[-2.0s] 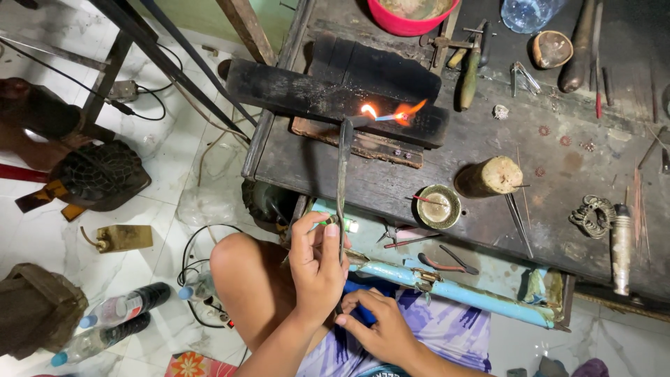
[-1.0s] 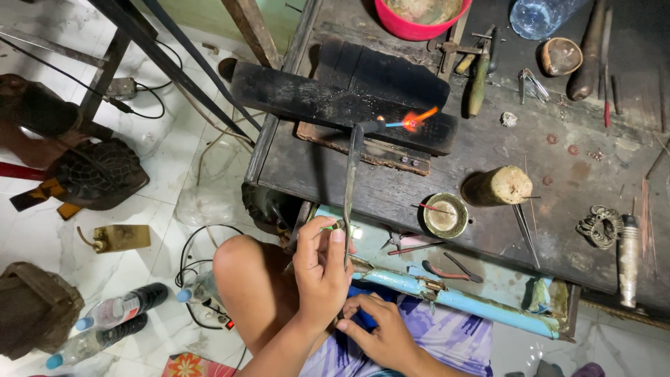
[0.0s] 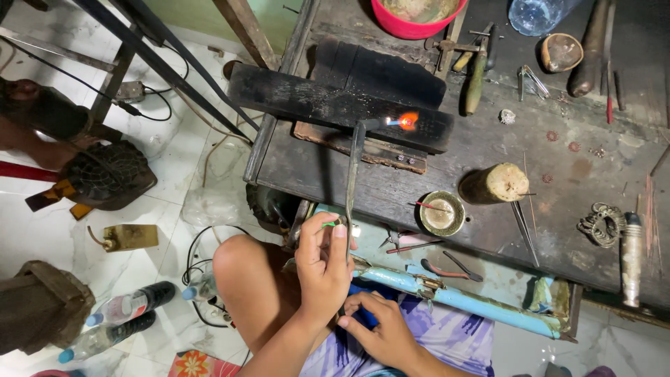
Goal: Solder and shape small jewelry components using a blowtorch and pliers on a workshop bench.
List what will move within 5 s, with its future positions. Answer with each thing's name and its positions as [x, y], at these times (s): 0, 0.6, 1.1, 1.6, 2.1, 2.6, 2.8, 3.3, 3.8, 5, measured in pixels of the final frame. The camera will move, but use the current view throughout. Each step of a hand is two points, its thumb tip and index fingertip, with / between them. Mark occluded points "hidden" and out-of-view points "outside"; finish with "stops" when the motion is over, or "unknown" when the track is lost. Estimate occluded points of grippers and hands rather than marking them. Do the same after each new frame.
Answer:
metal blowtorch: [352, 186] [408, 211] [426, 212] [425, 208] [429, 217] [424, 211] [425, 210] [424, 209] [423, 207] [102, 77]
left hand: [339, 231]/[339, 222] [396, 263]/[391, 253] [407, 261]/[416, 249] [406, 256]/[415, 246] [411, 267]/[420, 257] [406, 258]/[414, 249] [409, 258]/[414, 248] [408, 256]/[414, 248] [403, 253]/[411, 245] [108, 88]/[100, 72]
right hand: [339, 318]/[345, 313] [362, 328]/[359, 329] [369, 331]/[368, 337] [370, 329]/[372, 338] [370, 328]/[375, 337] [370, 327]/[375, 336] [370, 329]/[376, 336] [369, 327]/[379, 336] [368, 328]/[373, 336] [532, 269]/[541, 261]

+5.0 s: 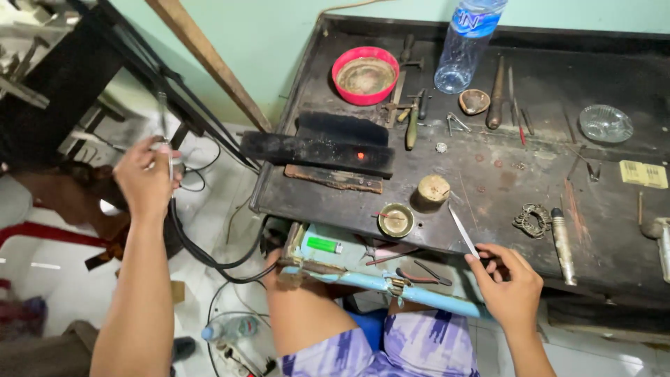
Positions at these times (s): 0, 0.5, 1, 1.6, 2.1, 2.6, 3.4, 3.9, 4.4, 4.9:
steel tweezers: [463, 230] [470, 229] [393, 259] [339, 141] [341, 141] [345, 142] [406, 152] [438, 149] [421, 155] [401, 162]
small crown-shaped jewelry setting: [360, 156] [360, 156] [360, 156] [360, 156] [360, 156] [363, 154] [442, 173] [468, 183] [448, 186] [430, 189]
left hand: [168, 147]/[164, 140] [251, 140]/[258, 133] [289, 232]/[295, 227] [330, 144]/[334, 139] [336, 140]/[338, 140] [338, 140]/[338, 143] [402, 150]/[399, 164] [430, 150]/[425, 166] [407, 155]/[404, 167] [391, 163]/[389, 175]
right hand: [472, 256]/[478, 248] [491, 260]/[490, 255] [410, 282]/[416, 277] [399, 309]/[398, 289] unknown

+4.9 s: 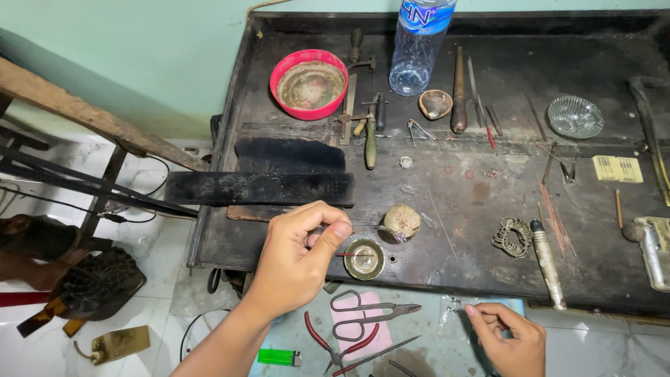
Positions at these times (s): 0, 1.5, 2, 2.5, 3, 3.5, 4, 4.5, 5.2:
steel tweezers: [358, 226] [355, 248] [345, 253] [330, 257] [322, 257] [321, 256] [325, 246] [334, 243] [338, 256]
small crown-shaped jewelry setting: [400, 237] [392, 230] [382, 233] [369, 237] [360, 237] [361, 239] [366, 237] [373, 237] [375, 234]
left hand: [346, 223]/[346, 238] [339, 256]/[330, 250] [331, 264]/[322, 258] [306, 249]/[303, 257] [299, 250]/[296, 258] [301, 250]/[298, 261] [301, 253]/[307, 255] [315, 250]/[317, 267] [313, 252]/[313, 258]

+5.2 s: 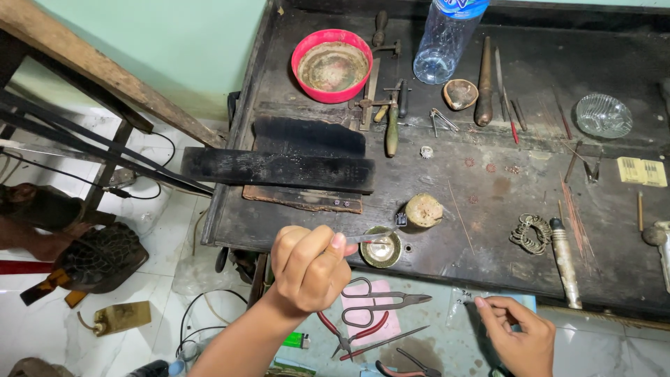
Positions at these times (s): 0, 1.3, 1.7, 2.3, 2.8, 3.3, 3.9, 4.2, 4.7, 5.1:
steel tweezers: [363, 239] [296, 201] [306, 205] [324, 210] [406, 256] [413, 257] [314, 206] [314, 208] [342, 237] [313, 207]
small crown-shaped jewelry setting: [401, 219] [321, 198] [325, 201] [340, 206] [423, 254] stops
small brass bowl with red brush: [380, 247] [380, 247] [380, 247] [379, 247] [495, 246] [454, 180] [447, 181] stops
left hand: [338, 234]/[339, 239] [277, 197]/[288, 201] [296, 201]/[299, 203] [321, 207]/[319, 209] [397, 249]/[399, 248] [408, 248]/[409, 248] [306, 205]/[310, 206] [310, 208]/[308, 210] [347, 235]/[348, 234] [306, 207]/[305, 208]
right hand: [481, 301]/[484, 305] [475, 296]/[477, 300] [457, 301]/[460, 295] [370, 269]/[389, 229] [481, 269]/[517, 228] [444, 201]/[473, 158] [486, 237]/[498, 226] [432, 268]/[436, 252] [426, 262]/[438, 242] [428, 263]/[432, 241]

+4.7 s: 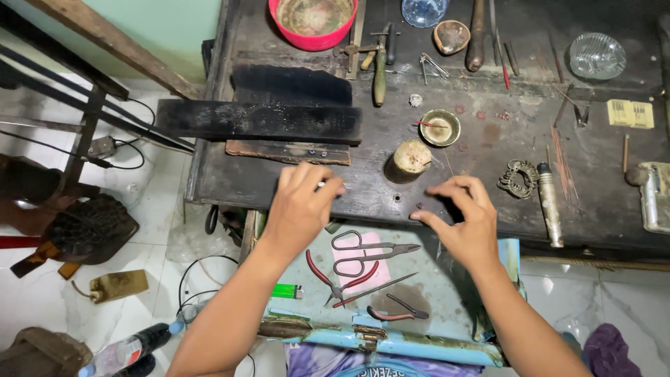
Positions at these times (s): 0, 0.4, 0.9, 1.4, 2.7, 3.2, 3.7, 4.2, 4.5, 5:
steel tweezers: [333, 186] [302, 155] [361, 195] [361, 187] [330, 193] stops
small crown-shaped jewelry setting: [419, 206] [419, 206] [419, 206] [419, 206] [488, 200] [468, 218] [466, 227] [467, 235] [465, 238] [466, 241]
tiny metal jewelry ring: [323, 153] [323, 155] [380, 194] [411, 202] stops
loop-handled metal shears: [375, 252] [375, 252] [375, 252] [375, 252] [394, 243] [420, 245] [419, 247] [416, 250] stops
left hand: [338, 186]/[339, 185] [294, 157]/[294, 159] [349, 186]/[354, 189] [357, 190]/[357, 188] [401, 275]/[395, 267] [401, 276]/[387, 268] [391, 270]/[386, 259] [388, 265]/[379, 256] [379, 262]/[372, 255] [379, 261]/[372, 253]
right hand: [418, 210]/[430, 190] [420, 211]/[423, 189] [423, 214]/[427, 189] [423, 208]/[425, 200] [499, 206]/[499, 197] [480, 224]/[480, 218] [474, 230]/[479, 223] [471, 239]/[478, 235] stops

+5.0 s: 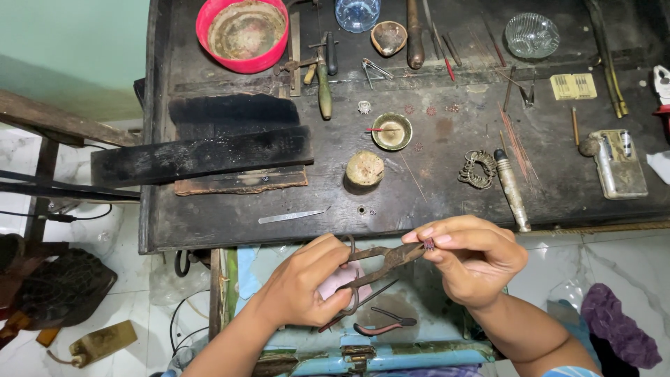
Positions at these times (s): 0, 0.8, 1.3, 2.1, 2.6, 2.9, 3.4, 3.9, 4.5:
small crown-shaped jewelry setting: [429, 245] [433, 242] [429, 235] [425, 235] [425, 233] [421, 224] [417, 223] [414, 227] [413, 232]
loop-handled metal shears: [383, 263] [386, 264] [384, 258] [382, 256] [380, 260] [379, 252] [376, 250] stops
left hand: [348, 281]/[338, 274] [349, 283]/[343, 273] [347, 281]/[336, 277] [345, 274]/[336, 272] [343, 287]/[340, 275] [343, 283]/[341, 268] [338, 279]/[330, 270] [336, 271]/[333, 262] [336, 280]/[328, 272]
right hand: [430, 251]/[438, 243] [444, 246]/[435, 236] [433, 240]/[430, 229] [429, 242]/[432, 236] [432, 239]/[434, 233] [427, 223]/[428, 224] [414, 224]/[424, 226] [413, 231]/[422, 232] [415, 235]/[424, 238]

